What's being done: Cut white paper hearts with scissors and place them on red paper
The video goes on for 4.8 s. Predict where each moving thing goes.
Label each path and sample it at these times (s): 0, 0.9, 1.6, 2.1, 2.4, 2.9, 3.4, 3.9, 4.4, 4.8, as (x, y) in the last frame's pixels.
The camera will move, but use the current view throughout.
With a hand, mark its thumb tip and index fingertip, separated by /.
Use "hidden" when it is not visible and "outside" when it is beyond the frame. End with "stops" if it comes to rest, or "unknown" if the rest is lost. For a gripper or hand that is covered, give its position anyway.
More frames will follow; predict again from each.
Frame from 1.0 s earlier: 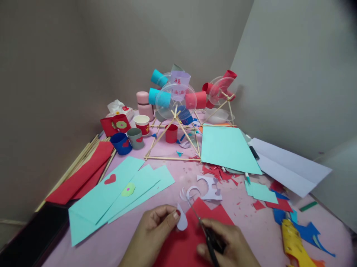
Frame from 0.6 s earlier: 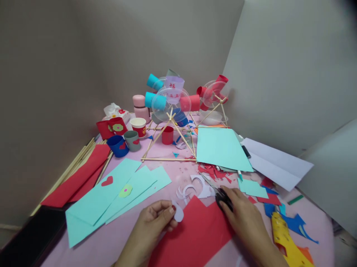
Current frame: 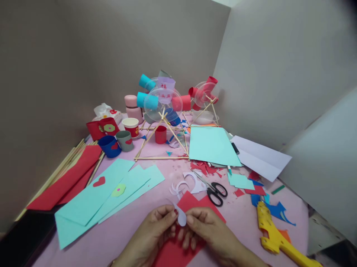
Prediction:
white paper heart: (181, 217) (183, 219) (183, 220) (183, 224) (183, 223) (181, 218) (181, 214) (181, 215) (181, 215) (185, 220)
left hand: (180, 212)/(179, 222) (182, 214)/(180, 225) (184, 215)/(182, 225) (185, 215)/(186, 229) (185, 216)/(186, 232) (181, 209)/(180, 218) (183, 212)/(184, 210) (180, 209)/(185, 208) (181, 209)/(187, 208) (180, 216)/(184, 206)
right hand: (185, 217)/(176, 232) (185, 218)/(177, 232) (185, 220)/(177, 232) (185, 228)/(180, 234) (186, 227)/(178, 239) (185, 222)/(184, 229) (189, 222)/(186, 227) (188, 223)/(184, 224) (188, 217)/(183, 221) (190, 212)/(185, 215)

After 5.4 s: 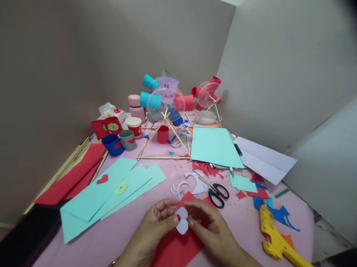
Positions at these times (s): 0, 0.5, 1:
white paper heart: (182, 221) (189, 220) (174, 229)
left hand: (182, 214)/(178, 203) (165, 199)/(165, 193) (164, 238)/(165, 221)
right hand: (189, 220)/(183, 207) (192, 216)/(193, 220) (181, 218)/(177, 223)

